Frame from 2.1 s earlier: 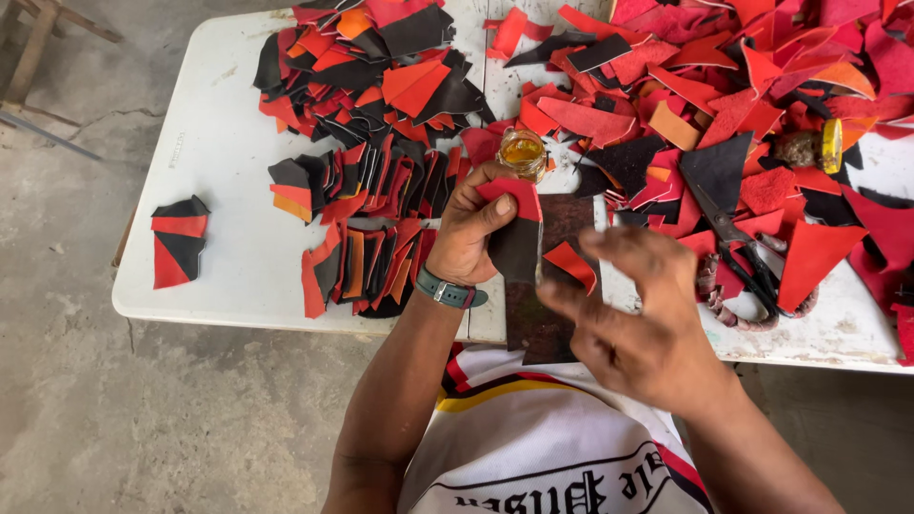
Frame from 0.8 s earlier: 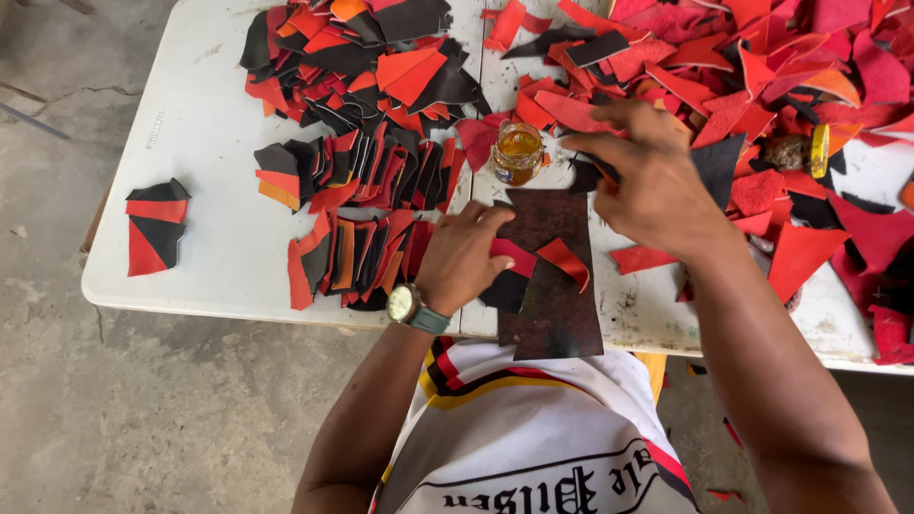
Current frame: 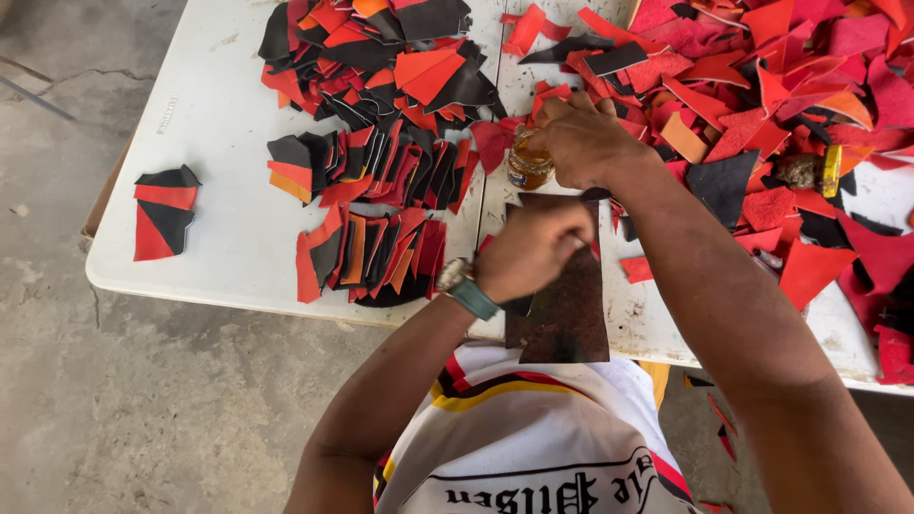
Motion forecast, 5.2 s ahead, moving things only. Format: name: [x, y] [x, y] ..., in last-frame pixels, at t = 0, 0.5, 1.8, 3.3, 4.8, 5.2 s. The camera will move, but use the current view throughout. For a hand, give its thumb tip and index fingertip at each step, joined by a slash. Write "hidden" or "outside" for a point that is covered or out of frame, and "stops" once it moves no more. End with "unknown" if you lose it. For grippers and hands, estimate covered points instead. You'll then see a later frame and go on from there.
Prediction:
small orange-red leather wedge: [591, 248] [540, 217] [553, 245] [464, 218] [532, 196] [534, 188]
left hand: [572, 242]/[578, 240] [525, 210]/[531, 182] [528, 224]/[534, 201] [449, 218]/[448, 193] [515, 227]/[517, 165] [520, 231]/[520, 156]
right hand: [571, 170]/[527, 161] [609, 188]/[560, 160] [620, 283]/[586, 241] [583, 189]/[540, 155] [581, 274]/[549, 237] [585, 300]/[550, 276]

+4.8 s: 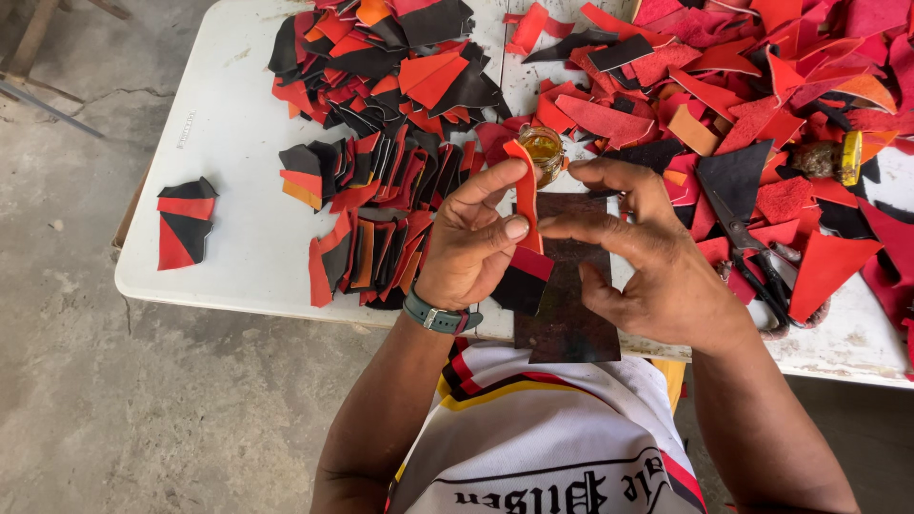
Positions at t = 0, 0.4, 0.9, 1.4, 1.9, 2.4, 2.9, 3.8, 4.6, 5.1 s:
small orange-red leather wedge: [527, 197] [528, 189] [542, 224] [539, 219] [536, 229] [611, 299] [606, 280] stops
glass glue jar: [540, 154] [540, 154] [540, 154] [540, 154] [540, 154] [540, 154] [538, 154] [597, 257] [676, 223] outside
yellow jar lid with crusted glue lump: [831, 158] [831, 158] [831, 158] [831, 158] [831, 158] [831, 158] [834, 145] [656, 216] [763, 210] outside
left hand: [518, 228]/[517, 166] [522, 231]/[520, 157] [532, 233]/[532, 190] [530, 235]/[533, 189] [521, 246]/[534, 200] [607, 293]/[628, 281] [538, 185]/[508, 106] [593, 284]/[619, 250] [701, 259]/[693, 177] [498, 230]/[479, 187]
right hand: [584, 272]/[549, 236] [588, 299]/[549, 275] [606, 274]/[562, 239] [594, 286]/[556, 252] [602, 265]/[558, 221] [827, 227]/[838, 187] [803, 177]/[852, 117] [679, 246]/[644, 171] [771, 265]/[769, 172] outside

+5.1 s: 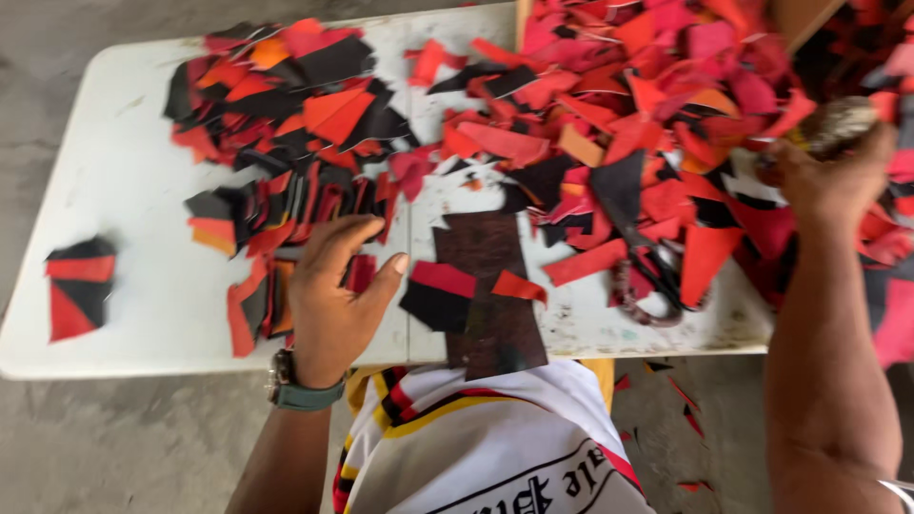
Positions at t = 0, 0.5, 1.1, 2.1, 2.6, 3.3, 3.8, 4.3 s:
red and black leather patch: [438, 297] [438, 297] [439, 309] [425, 297] [425, 297] [459, 301] [472, 319] [436, 323]
small orange-red leather wedge: [520, 287] [520, 287] [526, 270] [542, 248] [544, 281] [571, 261] [540, 273] [526, 290]
glass glue jar: [814, 143] [796, 148] [774, 156] stops
yellow jar lid with crusted glue lump: [843, 123] [828, 125] [811, 127] stops
left hand: [405, 259]/[380, 220] [422, 299]/[411, 270] [455, 300]/[445, 279] [532, 343]/[562, 294] [512, 297]/[534, 231] [471, 292]/[458, 238] [468, 292]/[469, 283] [451, 292]/[450, 276]

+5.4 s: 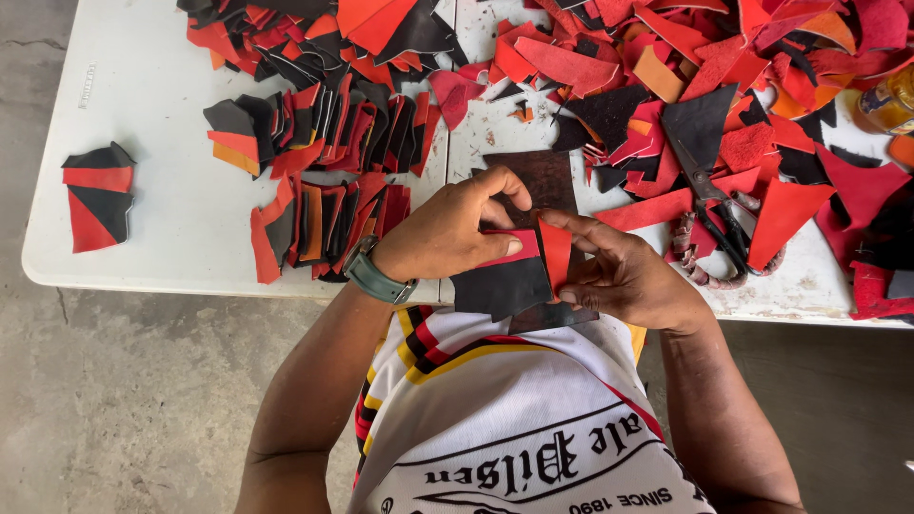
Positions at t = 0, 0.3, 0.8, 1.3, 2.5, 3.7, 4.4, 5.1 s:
red and black leather patch: [503, 274] [502, 275] [502, 271] [505, 270] [502, 269] [516, 196] [534, 165] [536, 174]
small orange-red leather wedge: [556, 251] [553, 254] [554, 248] [550, 244] [551, 247] [571, 179] [588, 178] [592, 187]
left hand: [517, 250]/[520, 205] [517, 250]/[520, 205] [519, 247]/[521, 201] [518, 244]/[519, 199] [515, 238]/[518, 211] [534, 218]/[530, 177] [562, 184]/[560, 163] [568, 198]/[560, 185]
right hand: [565, 299]/[549, 219] [562, 304]/[544, 220] [574, 287]/[553, 222] [559, 247]/[560, 199] [559, 243]/[550, 234] [575, 170]/[568, 184] [599, 202]/[584, 208] [593, 207]/[585, 223]

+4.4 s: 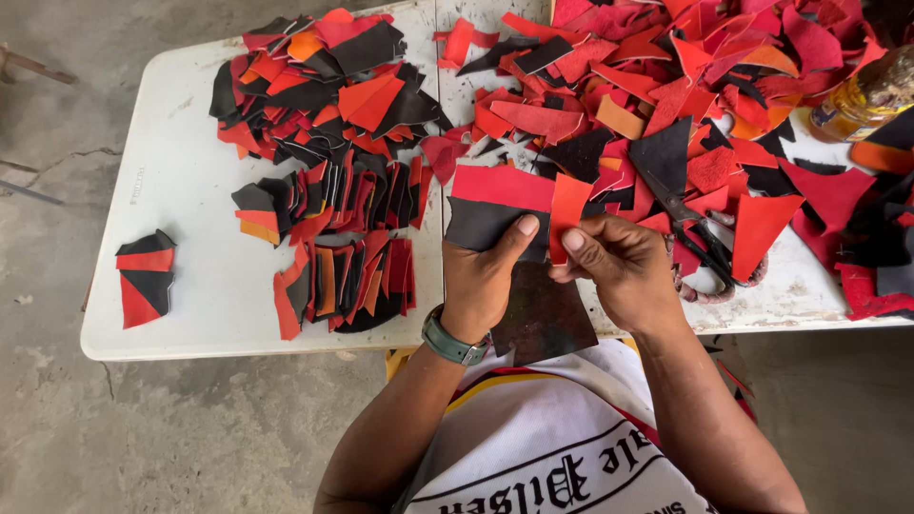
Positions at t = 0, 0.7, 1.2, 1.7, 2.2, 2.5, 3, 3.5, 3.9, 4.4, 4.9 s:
red and black leather patch: [500, 210] [505, 218] [507, 211] [507, 212] [509, 212] [507, 216] [514, 214] [514, 248] [512, 260] [510, 268] [510, 268]
small orange-red leather wedge: [567, 214] [571, 222] [572, 217] [574, 222] [575, 224] [574, 223] [576, 221] [562, 242] [527, 233] [528, 245] [528, 245]
left hand: [534, 223]/[531, 204] [542, 234]/[534, 223] [543, 247]/[539, 215] [546, 243]/[539, 220] [543, 259]/[540, 223] [542, 256]/[538, 239] [549, 240]/[550, 227] [506, 242]/[496, 211] [499, 249]/[514, 224] [503, 253]/[517, 229] [507, 257]/[516, 226]
right hand: [576, 234]/[566, 241] [571, 239]/[568, 254] [572, 251]/[565, 239] [571, 254]/[567, 252] [567, 273]/[568, 260] [561, 268]/[570, 261] [576, 235]/[582, 222] [564, 235]/[575, 236] [530, 284]/[526, 234] [529, 308]/[529, 264] [522, 318]/[522, 269]

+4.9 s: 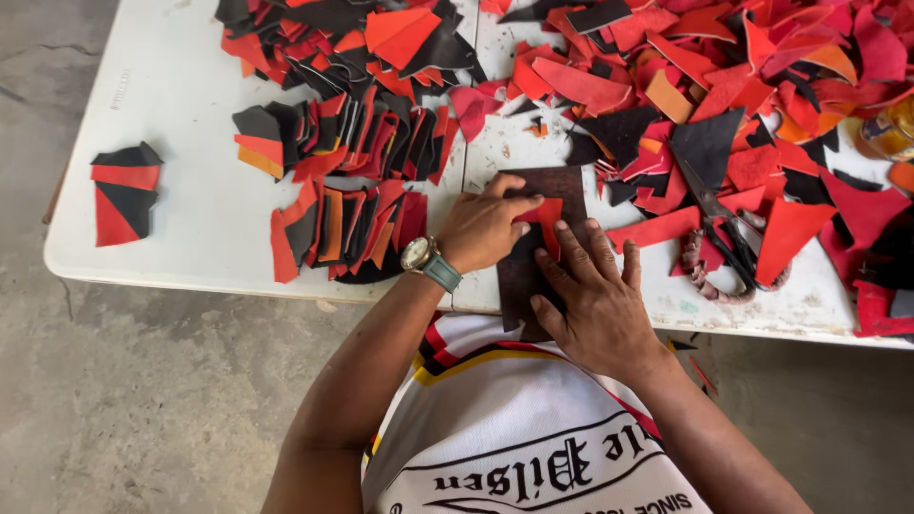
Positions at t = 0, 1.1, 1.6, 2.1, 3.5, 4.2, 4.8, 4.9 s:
red and black leather patch: [526, 240] [524, 235] [569, 258] [556, 194] [528, 241] [527, 232] [539, 224] [539, 224]
small orange-red leather wedge: [548, 221] [557, 230] [604, 218] [625, 167] [568, 235] [571, 226] stops
left hand: [523, 228]/[537, 198] [535, 225]/[525, 202] [582, 220]/[577, 217] [565, 231]/[567, 185] [501, 232]/[496, 212] [500, 211]/[499, 202] [560, 246]/[554, 206] [578, 257]/[575, 212]
right hand: [534, 293]/[541, 243] [605, 266]/[617, 225] [597, 216]/[596, 219] [619, 196]/[614, 189] [624, 276]/[631, 277] [646, 274]/[649, 282] [651, 274]/[641, 300] [645, 273]/[641, 298]

